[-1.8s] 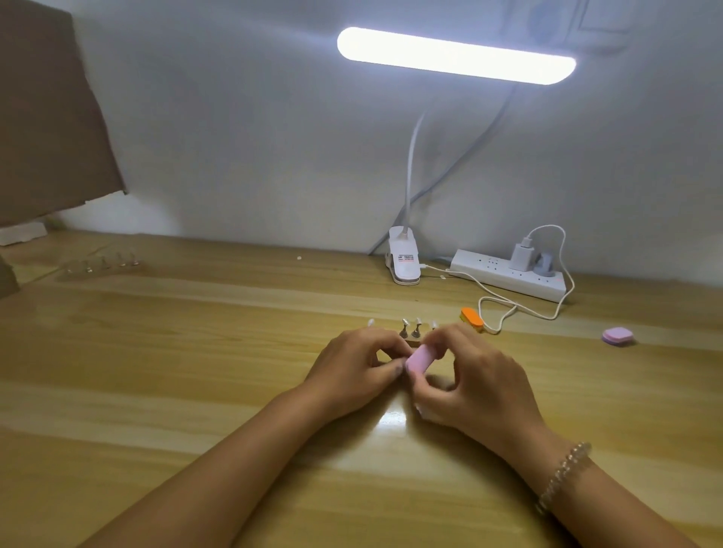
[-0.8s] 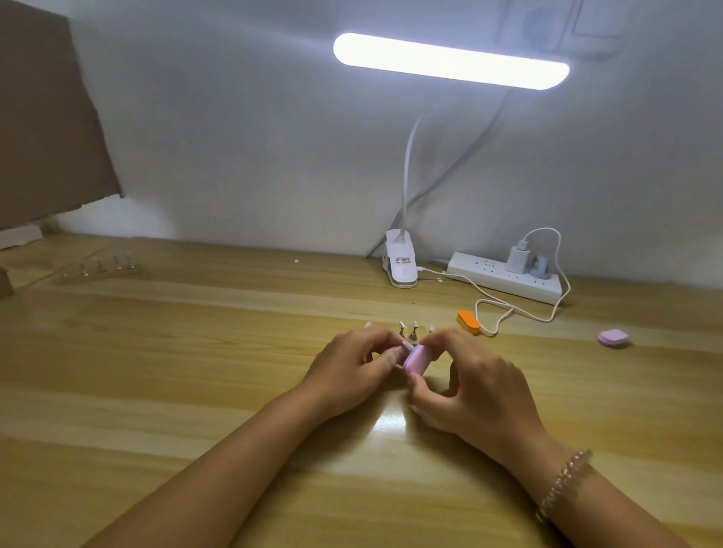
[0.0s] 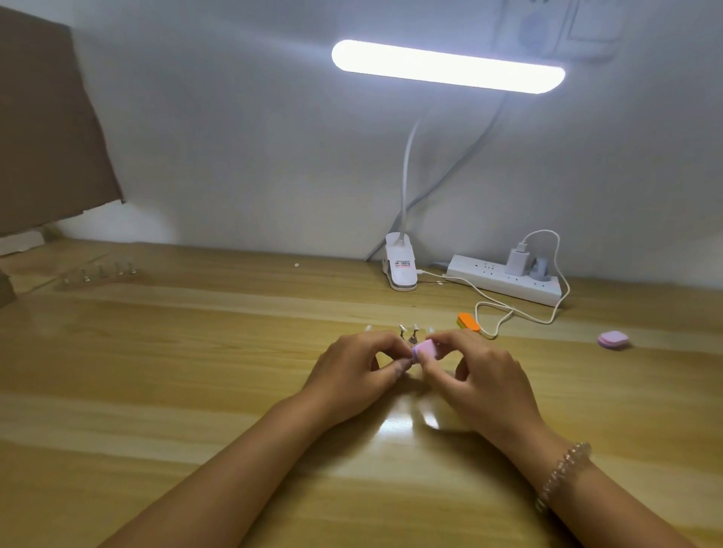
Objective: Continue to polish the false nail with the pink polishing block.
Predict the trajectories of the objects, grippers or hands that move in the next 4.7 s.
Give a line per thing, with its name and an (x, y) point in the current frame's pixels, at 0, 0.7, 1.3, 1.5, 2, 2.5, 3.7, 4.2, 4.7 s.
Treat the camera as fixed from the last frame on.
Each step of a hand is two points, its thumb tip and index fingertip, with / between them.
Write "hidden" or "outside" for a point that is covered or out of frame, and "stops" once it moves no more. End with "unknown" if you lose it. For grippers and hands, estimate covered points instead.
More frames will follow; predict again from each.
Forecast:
pink polishing block: (425, 350) (413, 364) (419, 354) (441, 341) (433, 350) (427, 356) (429, 353) stops
false nail on metal stand: hidden hidden hidden (398, 331) (383, 327) stops
false nail on metal stand: (402, 331) (402, 331) (402, 331) (402, 331) (402, 331) (402, 331) (413, 359) (421, 367) (417, 365)
left hand: (408, 363)/(414, 361) (406, 364)/(406, 362) (406, 356)/(413, 358) (392, 332)/(396, 332) (383, 332)/(389, 327) (409, 330)/(402, 314) (414, 367)/(424, 365) (424, 371)/(428, 367) (415, 367)/(427, 365)
right hand: (419, 357)/(424, 343) (408, 373)/(418, 359) (415, 367)/(420, 351) (436, 347)/(441, 343) (431, 356)/(433, 351) (423, 363)/(428, 357) (421, 367)/(430, 349) (432, 369)/(433, 341) (428, 361)/(430, 353)

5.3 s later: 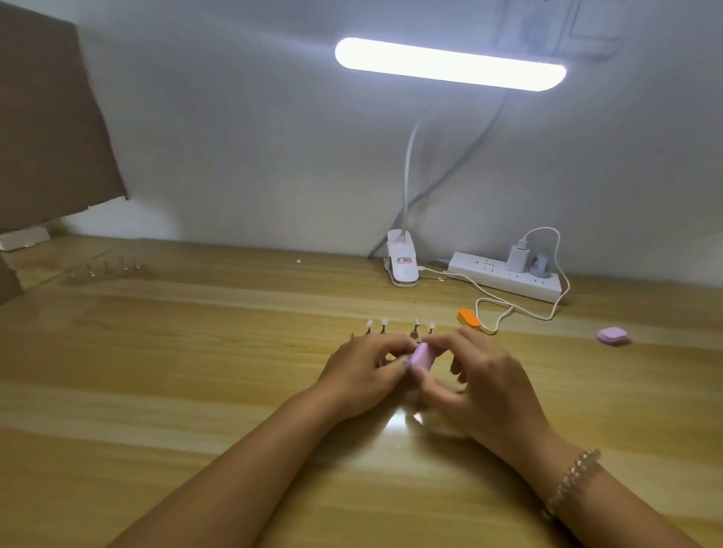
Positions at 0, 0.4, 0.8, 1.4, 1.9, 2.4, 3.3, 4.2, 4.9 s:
pink polishing block: (421, 357) (431, 343) (424, 354) (431, 341) (429, 349) (425, 353) (422, 355) (423, 349) (433, 346)
right hand: (418, 369)/(423, 348) (424, 360)/(429, 330) (420, 372)/(418, 337) (426, 357)/(430, 329) (422, 349)/(429, 345) (417, 360)/(424, 349) (418, 360)/(425, 348) (418, 355)/(424, 340) (424, 354)/(425, 333)

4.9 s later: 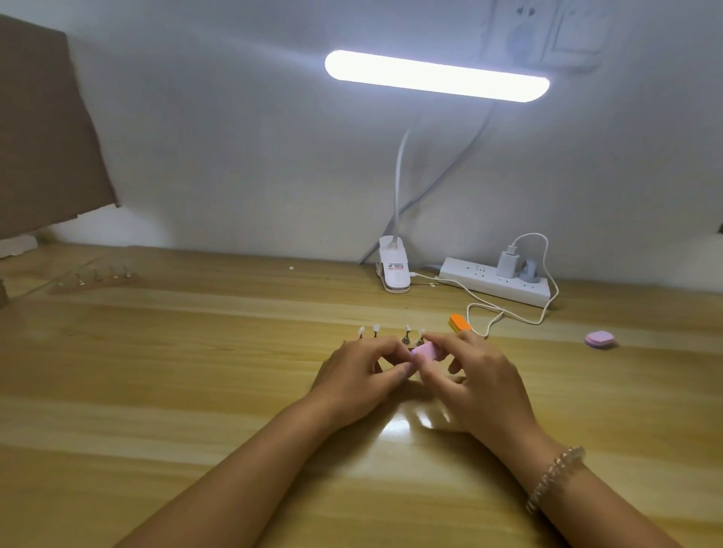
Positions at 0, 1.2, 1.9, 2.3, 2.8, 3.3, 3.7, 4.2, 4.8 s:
pink polishing block: (424, 353) (423, 348) (422, 345) (411, 361) (420, 349) (420, 347) (417, 350) (412, 354) (426, 348)
left hand: (412, 365)/(415, 368) (400, 351)/(411, 364) (407, 355)/(418, 359) (403, 362)/(420, 366) (403, 355)/(417, 357) (407, 356)/(418, 361) (412, 358)/(416, 362) (398, 351)/(410, 354) (413, 362)/(416, 363)
right hand: (415, 360)/(416, 339) (414, 364)/(415, 327) (415, 358)/(414, 324) (405, 372)/(402, 336) (411, 364)/(412, 329) (413, 357)/(414, 325) (413, 353)/(412, 328) (405, 368)/(408, 335) (423, 349)/(420, 324)

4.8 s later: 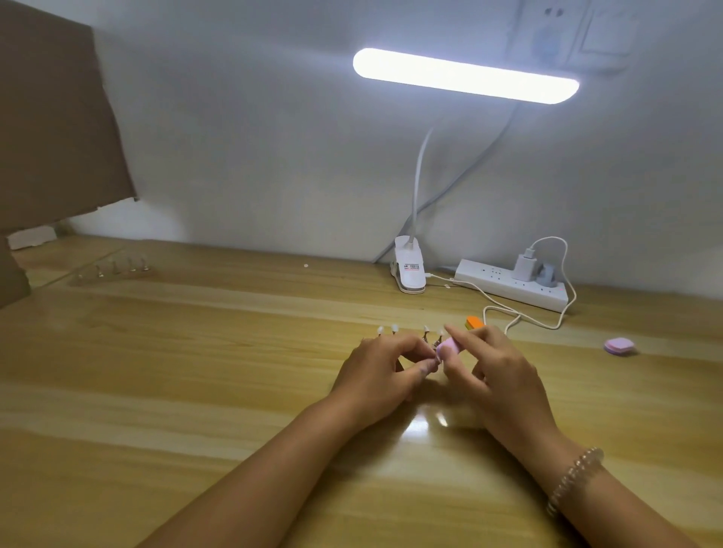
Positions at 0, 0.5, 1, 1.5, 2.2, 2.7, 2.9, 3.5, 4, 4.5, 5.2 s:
pink polishing block: (447, 349) (444, 349) (445, 345) (444, 345) (435, 351) (470, 336) (461, 343) (451, 345) (447, 350) (464, 342) (443, 364)
false nail on metal stand: (435, 359) (431, 355) (429, 353) (427, 351) (423, 335) (420, 323) (413, 312) (412, 333) hidden hidden (413, 328)
false nail on metal stand: (426, 333) (426, 333) (426, 333) (426, 333) (426, 333) (426, 333) (426, 333) (426, 333) (434, 340) (443, 347) (427, 357)
left hand: (433, 363)/(436, 364) (429, 358)/(438, 361) (427, 354)/(435, 360) (422, 352)/(433, 359) (419, 351)/(431, 357) (416, 330)/(422, 328) (411, 316)/(419, 315) (413, 334)/(411, 330) (430, 339)/(430, 335) (441, 358)/(444, 352) (429, 365)/(439, 365)
right hand: (446, 351)/(441, 325) (436, 358)/(437, 328) (441, 352)/(439, 324) (437, 358)/(439, 325) (431, 361)/(431, 330) (470, 332)/(463, 328) (462, 340)/(453, 334) (453, 344)/(443, 338) (448, 347)/(439, 345) (460, 347)/(473, 331) (433, 372)/(453, 364)

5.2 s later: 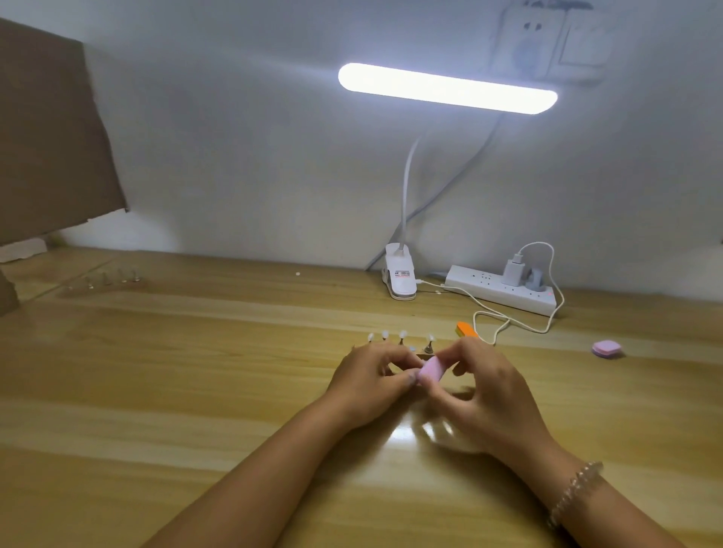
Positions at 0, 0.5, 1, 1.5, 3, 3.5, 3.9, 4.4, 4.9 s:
pink polishing block: (432, 371) (437, 360) (443, 351) (426, 360) (440, 355) (443, 347) (434, 350) (428, 354) (425, 359)
left hand: (419, 372)/(429, 371) (421, 368)/(426, 370) (420, 363)/(429, 368) (416, 360)/(425, 368) stops
right hand: (421, 379)/(441, 370) (427, 372)/(443, 363) (437, 357)/(446, 348) (423, 373)/(429, 350) (434, 369)/(443, 349) (437, 358)/(444, 335) (429, 365)/(437, 340) (427, 368)/(430, 341) (420, 378)/(427, 346)

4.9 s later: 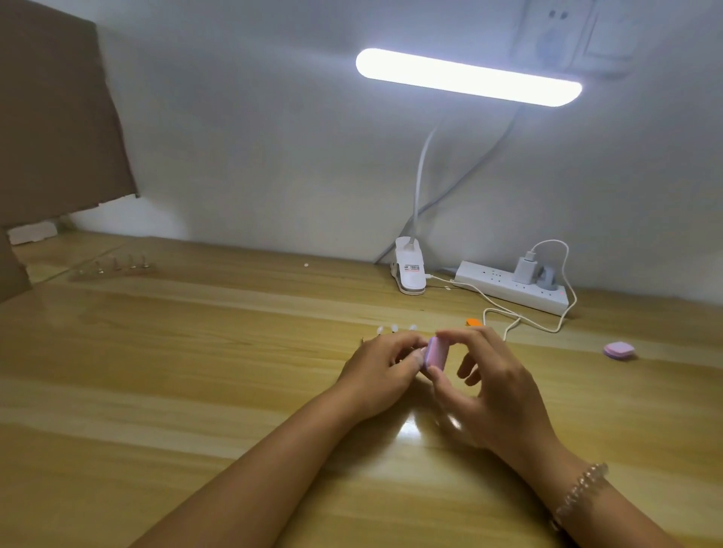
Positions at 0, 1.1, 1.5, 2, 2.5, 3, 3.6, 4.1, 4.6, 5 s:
pink polishing block: (436, 354) (457, 345) (438, 358) (440, 356) (443, 351) (453, 347) (450, 345) (454, 345) (434, 357) (454, 345)
right hand: (431, 373)/(439, 341) (444, 362)/(462, 337) (429, 376)/(445, 349) (434, 368)/(440, 349) (435, 362)/(448, 349) (443, 361)/(461, 343) (442, 355)/(454, 343) (451, 348)/(454, 338) (428, 370)/(442, 353) (443, 363)/(460, 338)

